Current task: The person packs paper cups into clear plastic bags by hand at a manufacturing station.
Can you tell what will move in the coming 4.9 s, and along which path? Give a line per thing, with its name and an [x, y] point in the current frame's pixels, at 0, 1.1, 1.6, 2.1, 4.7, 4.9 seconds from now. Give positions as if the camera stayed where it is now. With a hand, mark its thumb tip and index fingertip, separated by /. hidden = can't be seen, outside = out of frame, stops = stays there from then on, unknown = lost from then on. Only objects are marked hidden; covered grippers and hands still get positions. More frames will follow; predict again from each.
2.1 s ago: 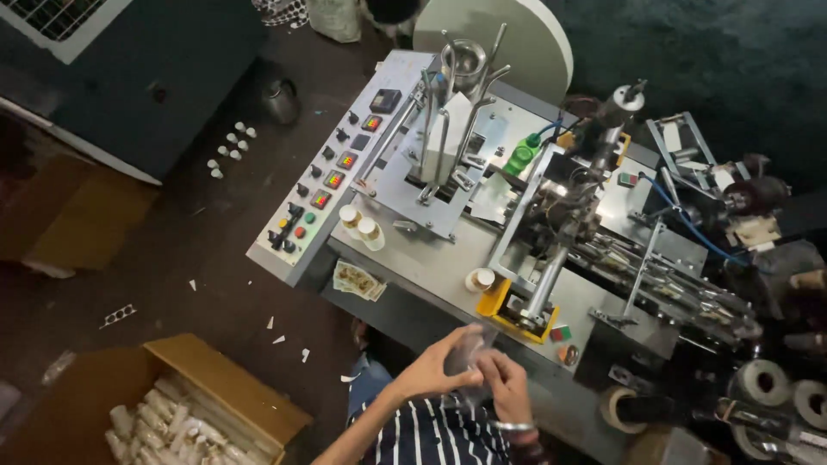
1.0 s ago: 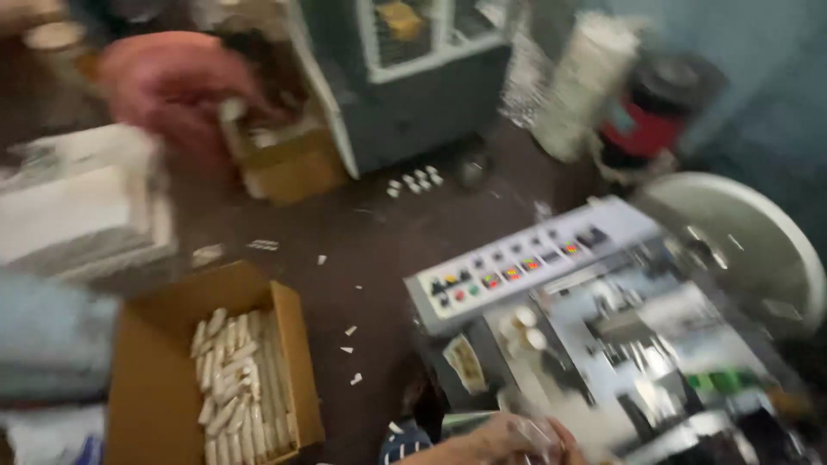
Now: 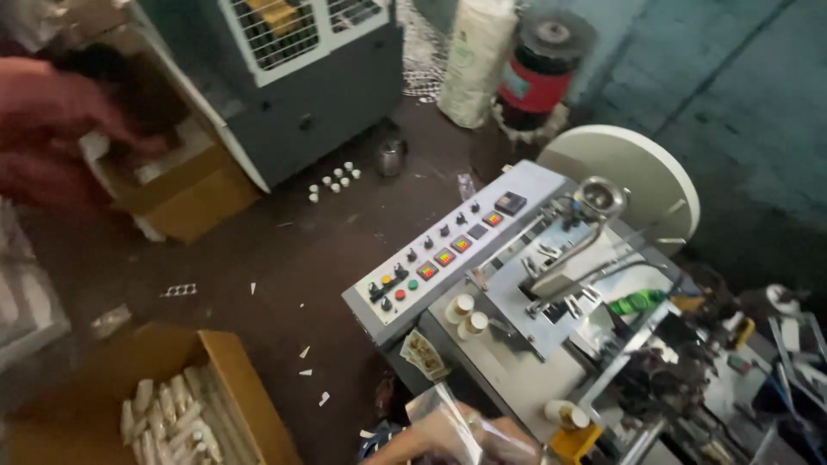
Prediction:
clear plastic bag: [446, 420] [402, 413] [399, 385] [416, 443] hidden hidden
short stack of paper cups: [473, 325] [410, 406] [409, 381] [433, 450] hidden hidden
clear plastic bag: hidden hidden hidden hidden [388, 398] [411, 411]
left hand: [480, 438]/[478, 431] [440, 375]/[443, 384] [433, 373]/[445, 373] [445, 401]/[448, 406] [393, 409]/[396, 407] [417, 402]/[425, 414]
right hand: [484, 436]/[481, 448] [436, 386]/[434, 388] [453, 395]/[451, 367] [445, 420]/[432, 406] unknown

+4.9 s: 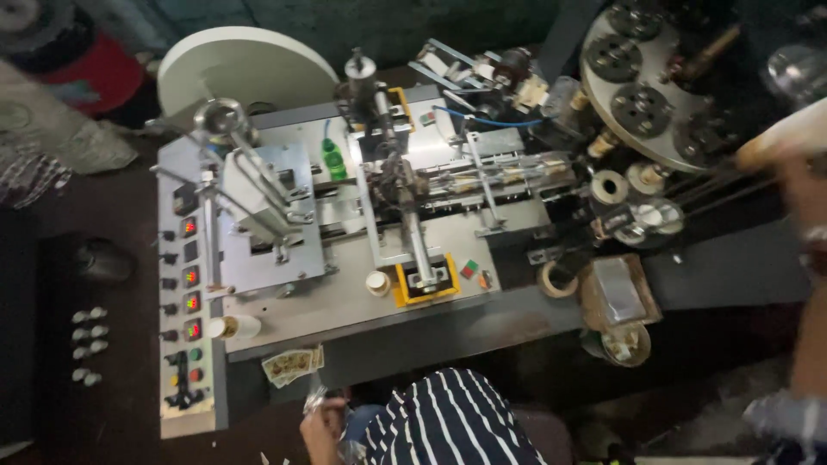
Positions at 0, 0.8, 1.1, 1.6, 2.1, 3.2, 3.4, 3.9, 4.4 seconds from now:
long stack of paper cups: [786, 139] [294, 383] [310, 376] [273, 397] [230, 444] [256, 419] [217, 437] [212, 439] [284, 382]
short stack of paper cups: hidden hidden hidden hidden [299, 308] [241, 337] stops
clear plastic bag: [326, 413] outside [320, 463] [280, 462] outside outside outside outside [256, 461]
left hand: [322, 403]/[338, 400] [215, 428]/[201, 412] [304, 460]/[292, 409] [270, 458]/[257, 396] outside/[229, 410] [221, 461]/[243, 399] [197, 461]/[230, 400] [190, 457]/[221, 408] [242, 410]/[273, 402]
right hand: [708, 191]/[740, 163] [336, 376]/[337, 323] [313, 319]/[314, 309] [277, 371]/[278, 362] [298, 335]/[311, 308] [283, 359]/[287, 341] [262, 335]/[276, 304] [289, 348]/[304, 307] [290, 379]/[311, 338]

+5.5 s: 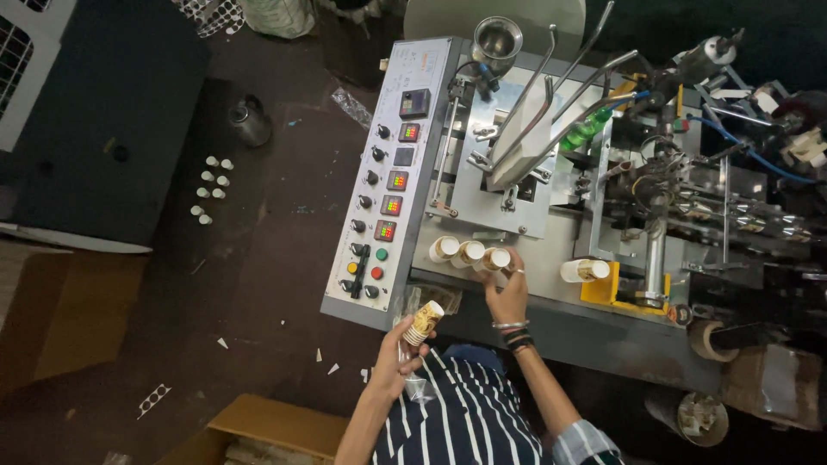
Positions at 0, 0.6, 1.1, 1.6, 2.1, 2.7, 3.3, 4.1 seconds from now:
short stack of paper cups: [584, 270] [584, 270] [573, 275] [509, 266] [504, 268] [498, 276] stops
long stack of paper cups: [423, 324] [450, 331] [599, 283] hidden hidden hidden hidden hidden
clear plastic bag: [413, 378] [424, 363] [427, 361] [426, 361] [431, 360] [448, 354] [532, 372] [574, 385]
left hand: [407, 317]/[427, 320] [428, 315]/[453, 319] [444, 333]/[447, 332] [429, 334]/[435, 322] [428, 321]/[442, 333] [449, 319]/[454, 326] [526, 345]/[533, 362] [588, 363]/[580, 354]
right hand: [483, 272]/[506, 250] [468, 328]/[477, 301] [570, 275]/[601, 268] [496, 273]/[517, 255] [492, 285]/[517, 261] [535, 368]/[543, 360] [786, 384]/[798, 386] unknown

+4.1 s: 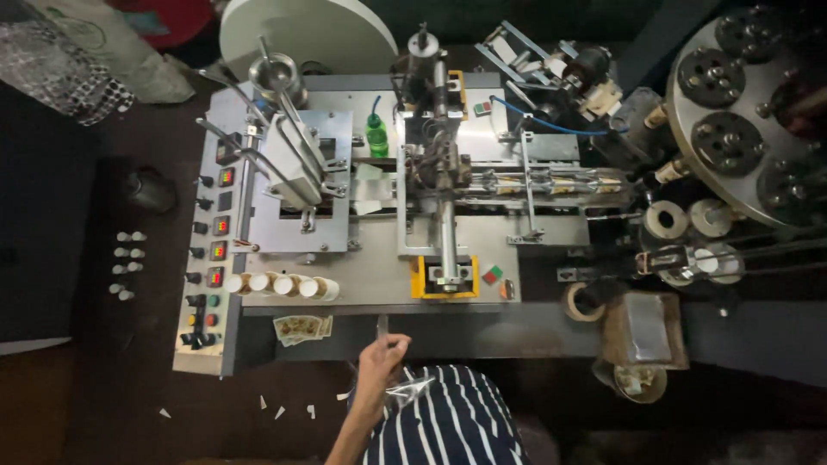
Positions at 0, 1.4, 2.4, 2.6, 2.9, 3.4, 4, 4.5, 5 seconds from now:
short stack of paper cups: [319, 288] [308, 284] [303, 278] stops
clear plastic bag: [397, 372] [274, 388] [325, 377] [323, 380] [319, 381] [332, 354] [324, 330] [336, 347] [337, 342]
short stack of paper cups: hidden [259, 347] [508, 267] [544, 237] [538, 229] [515, 226] stops
left hand: [406, 347]/[407, 340] [257, 341]/[282, 339] [327, 332]/[343, 330] [314, 329]/[337, 323] [318, 336]/[329, 333] [344, 325]/[346, 326] [331, 326]/[338, 325] [317, 321]/[329, 324] [328, 342]/[330, 329]

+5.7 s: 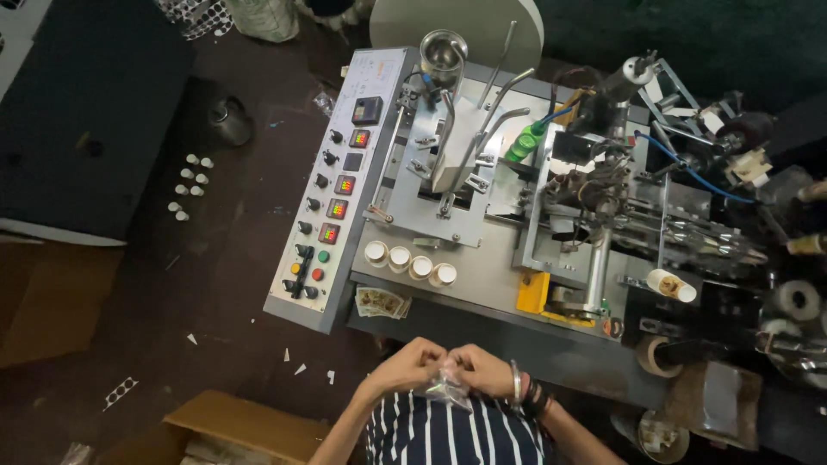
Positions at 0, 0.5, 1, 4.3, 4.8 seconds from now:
short stack of paper cups: [443, 275] [444, 273] [434, 315] hidden hidden
clear plastic bag: [446, 382] [438, 317] [433, 324] hidden hidden
left hand: [446, 365]/[435, 375] [429, 279]/[435, 276] [428, 314]/[433, 307] unknown
right hand: [447, 365]/[451, 375] [458, 260]/[457, 256] [444, 293]/[446, 289] [664, 379]/[675, 383] [673, 387]/[674, 385]

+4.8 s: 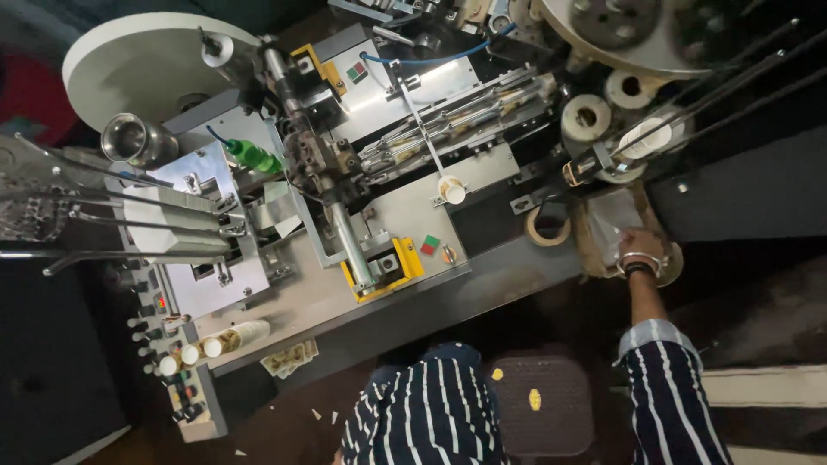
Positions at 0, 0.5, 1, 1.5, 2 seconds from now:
clear plastic bag: hidden [669, 219] [560, 277] [387, 356] [309, 376]
right hand: [626, 236]/[628, 231] [656, 228]/[667, 240] [579, 261]/[577, 273] [377, 315]/[374, 312] [333, 392]/[331, 388]

